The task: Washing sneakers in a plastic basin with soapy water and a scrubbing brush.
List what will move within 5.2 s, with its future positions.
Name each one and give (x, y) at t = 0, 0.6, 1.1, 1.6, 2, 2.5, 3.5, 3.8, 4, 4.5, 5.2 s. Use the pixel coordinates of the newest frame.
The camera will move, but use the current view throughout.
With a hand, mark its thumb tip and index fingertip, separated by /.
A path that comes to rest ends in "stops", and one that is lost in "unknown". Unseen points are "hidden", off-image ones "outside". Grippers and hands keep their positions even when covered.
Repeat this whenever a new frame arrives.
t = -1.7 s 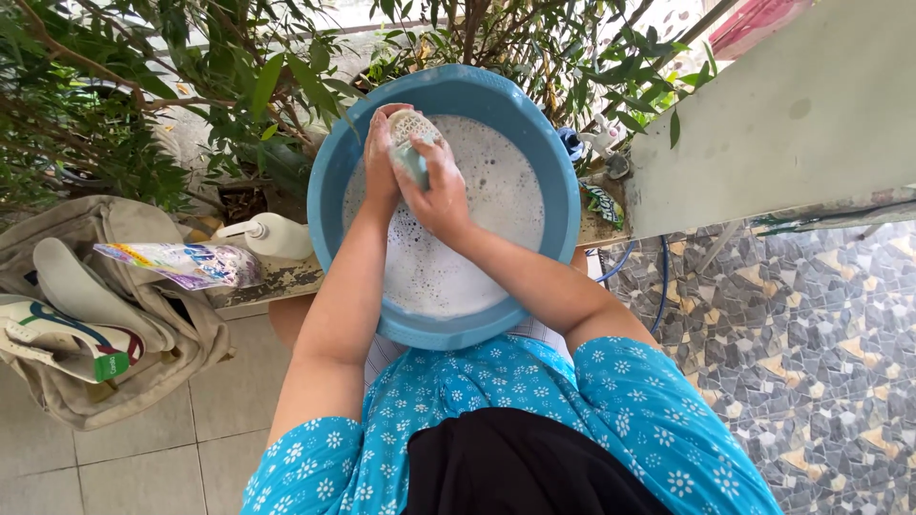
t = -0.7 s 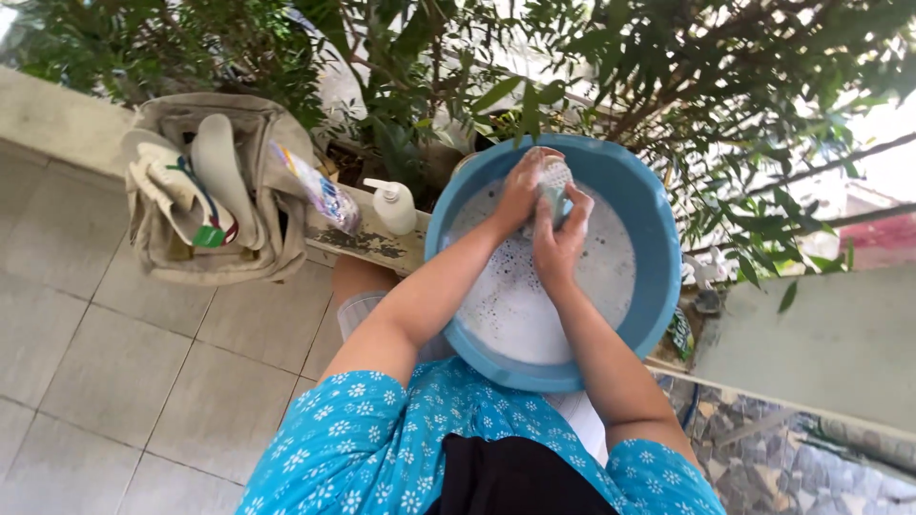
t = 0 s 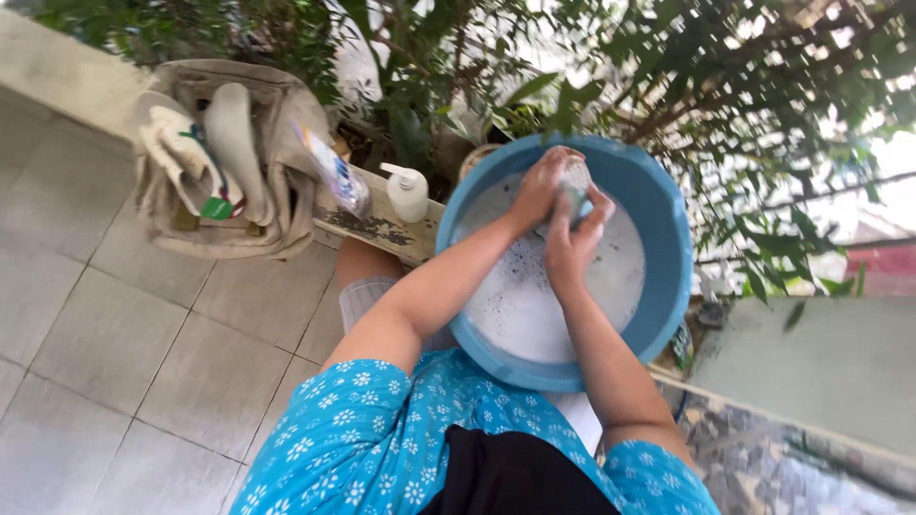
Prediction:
white sneaker with green stripes: (571, 180) (561, 189) (569, 202) (567, 178) (555, 183) (549, 179) (556, 172) (567, 178) (561, 182) (563, 186) (561, 194)
light blue scrubbing brush: (574, 205) (589, 205) (605, 195) (574, 203) (585, 194) (575, 199) hidden hidden hidden hidden (618, 184)
left hand: (564, 163)/(577, 162) (549, 148)/(571, 157) (573, 164)/(590, 175) (556, 155)/(575, 167) (548, 143)/(566, 152) (534, 131)/(556, 137) (550, 128)/(563, 120) (574, 142)/(574, 123) (581, 154)/(556, 134) (562, 140)/(543, 118) (557, 149)/(538, 125)
right hand: (569, 200)/(592, 189) (592, 197)/(613, 195) (598, 187)/(623, 177) (565, 199)/(588, 185) (587, 186)/(608, 180) (576, 193)/(592, 193) (564, 215)/(599, 194) (557, 231)/(557, 229) (547, 242)/(549, 237) (506, 253)/(505, 234) (605, 178)/(633, 168)

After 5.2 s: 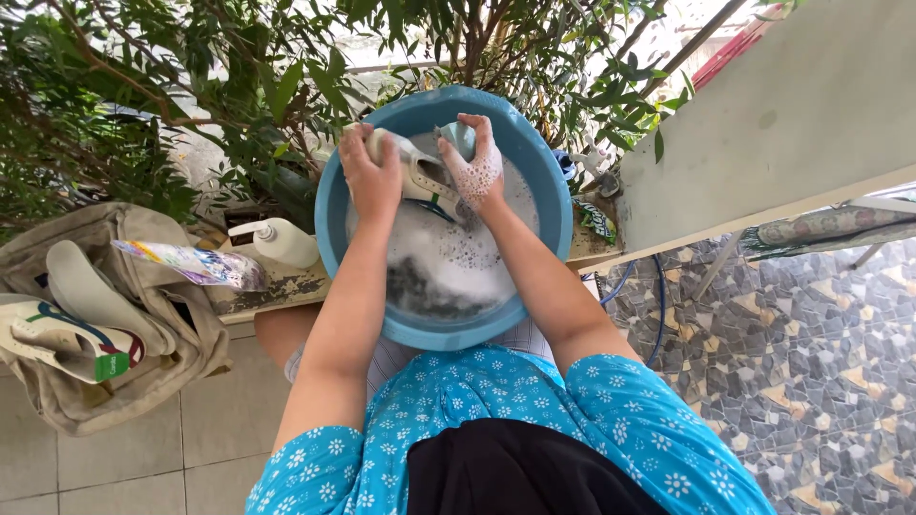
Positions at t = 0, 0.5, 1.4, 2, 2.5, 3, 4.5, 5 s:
white sneaker with green stripes: (419, 175) (427, 168) (417, 160) (406, 158) (406, 157) (410, 176) (399, 166) (393, 168)
light blue scrubbing brush: (457, 140) (472, 144) (397, 271) (438, 156) (440, 162) (458, 161) (444, 162) (423, 165)
left hand: (390, 138)/(362, 125) (440, 172)/(381, 128) (423, 142)/(381, 123) (415, 147)/(390, 123) (419, 142)/(399, 123) (405, 132)/(389, 145) (368, 127)/(381, 119) (361, 135)/(374, 133)
right hand: (441, 141)/(461, 119) (463, 142)/(483, 131) (384, 278)/(391, 244) (434, 154)/(450, 135) (437, 160)/(454, 146) (452, 158)/(475, 146) (434, 160)/(460, 143) (415, 161)/(432, 144)

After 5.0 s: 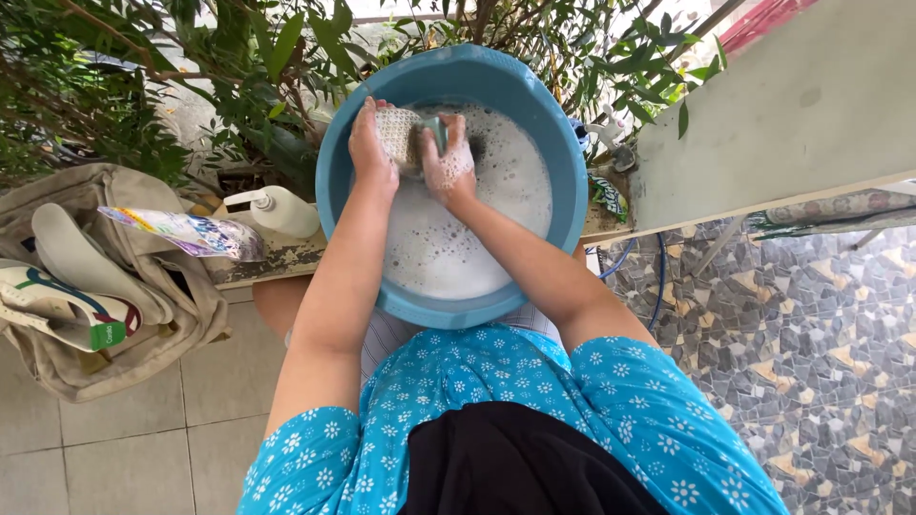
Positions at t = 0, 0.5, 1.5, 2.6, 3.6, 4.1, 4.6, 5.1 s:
white sneaker with green stripes: (399, 139) (412, 128) (415, 134) (448, 150) (447, 153) (410, 158) (421, 159) (433, 162)
light blue scrubbing brush: (432, 136) (460, 134) hidden (410, 153) (406, 157) (454, 135) (467, 121) (472, 128)
left hand: (365, 102)/(379, 100) (380, 100)/(382, 78) (388, 95)/(372, 105) (387, 138)/(377, 137) (383, 136)/(388, 148) (379, 136)/(383, 140) (393, 147)/(388, 132) (402, 148)/(407, 125)
right hand: (424, 132)/(442, 113) (456, 135)/(478, 114) (449, 164)/(472, 134) (407, 162)/(421, 131) (398, 164)/(414, 134) (442, 142)/(462, 114) (454, 119)/(477, 101) (461, 134)/(477, 108)

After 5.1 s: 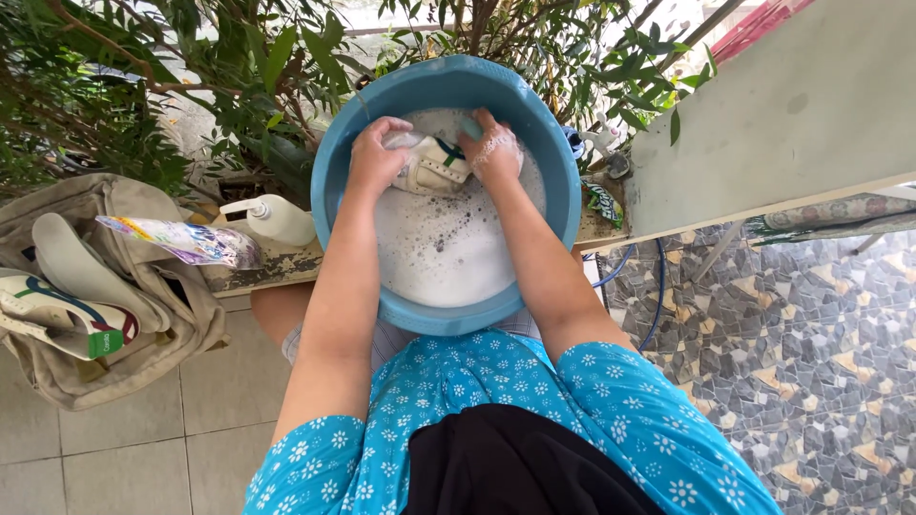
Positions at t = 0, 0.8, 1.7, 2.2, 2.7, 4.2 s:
white sneaker with green stripes: (432, 164) (439, 186) (424, 188) (415, 176) (427, 166) (437, 155)
light blue scrubbing brush: (471, 130) (459, 136) (472, 149) hidden hidden (412, 141)
left hand: (401, 150)/(406, 128) (440, 180)/(429, 170) (433, 168)/(392, 160) (393, 150)/(387, 139) (382, 109)/(391, 109) (387, 114)/(407, 126)
right hand: (460, 137)/(476, 110) (449, 136)/(464, 115) (472, 140)/(495, 121) (470, 194)/(477, 185) (402, 192)/(390, 190) (409, 149)/(420, 118)

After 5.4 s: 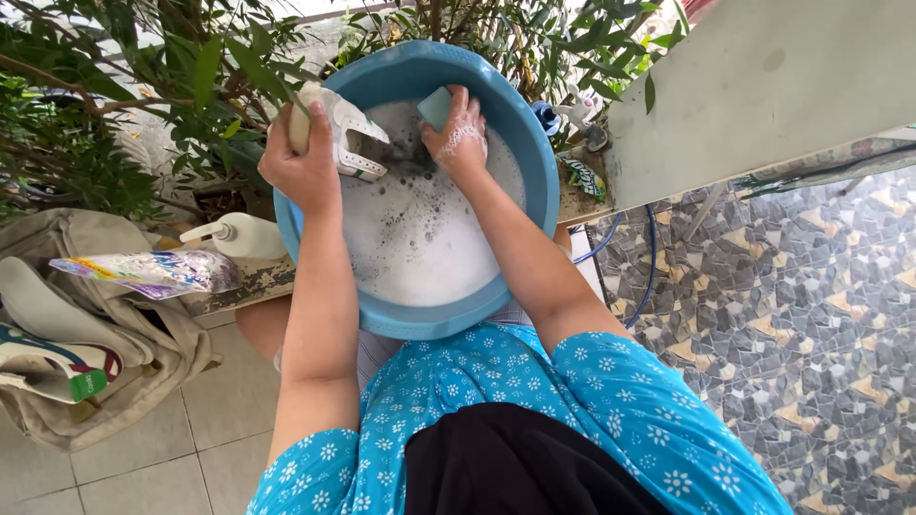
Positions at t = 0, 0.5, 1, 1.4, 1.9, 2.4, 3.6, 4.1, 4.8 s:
white sneaker with green stripes: (341, 133) (347, 139) (363, 130) (379, 147) (370, 144) (356, 136) (370, 138) (371, 152) (384, 166)
light blue scrubbing brush: (437, 109) (444, 136) (405, 119) (416, 134) (424, 150) (398, 274) (402, 143) (400, 140) (409, 137)
left hand: (315, 105)/(297, 99) (327, 105)/(313, 108) (365, 108)/(350, 98) (375, 115)/(368, 109) (370, 114)/(349, 102) (356, 107)/(336, 97) (363, 115)/(335, 101) (331, 149)/(368, 115) (360, 159)/(380, 121)
right hand: (422, 124)/(450, 84) (435, 185)/(433, 143) (394, 124)/(413, 91) (406, 133)/(420, 115) (411, 161)/(437, 127) (371, 282)/(365, 235) (388, 145)/(405, 115) (387, 150)/(405, 117) (395, 145)/(412, 110)

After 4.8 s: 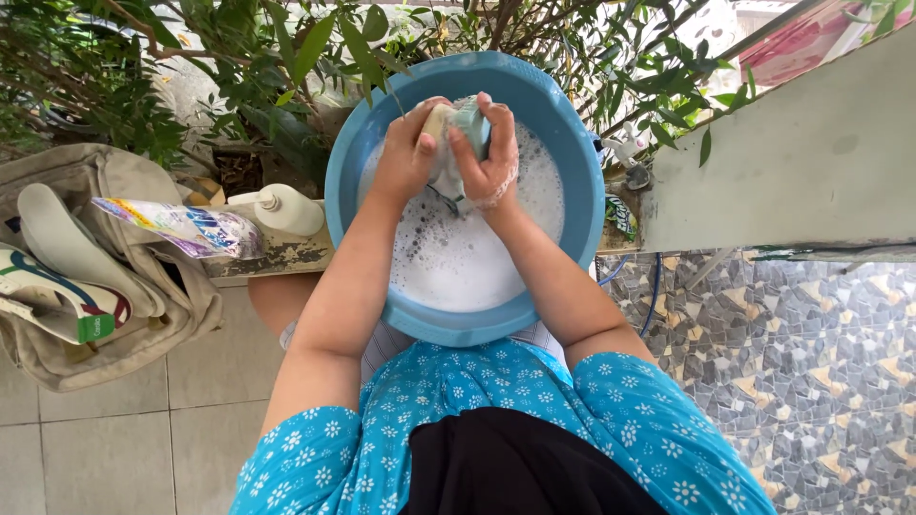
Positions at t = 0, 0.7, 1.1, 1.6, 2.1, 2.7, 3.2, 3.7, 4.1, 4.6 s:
white sneaker with green stripes: (442, 150) (443, 158) (451, 162) (456, 162) (443, 151) (449, 147) (439, 135) stops
light blue scrubbing brush: (469, 127) (464, 127) (485, 123) (493, 110) (478, 187) (462, 288) (480, 128) (467, 113) (460, 115) (469, 103)
left hand: (427, 138)/(444, 106) (442, 146)/(440, 107) (473, 160)/(462, 113) (475, 161)/(469, 120) (458, 144)/(439, 95) (438, 110)/(441, 83) (424, 98)/(423, 97) (415, 101)/(448, 102) (411, 101)/(444, 103) (403, 97)/(435, 98)
right hand: (455, 132)/(478, 102) (450, 131)/(471, 106) (464, 126)/(483, 103) (473, 110)/(496, 78) (472, 209)/(480, 169) (449, 295)/(446, 277) (483, 118)/(488, 97) (455, 127)/(471, 94) (450, 128)/(465, 93) (456, 116)/(473, 86)

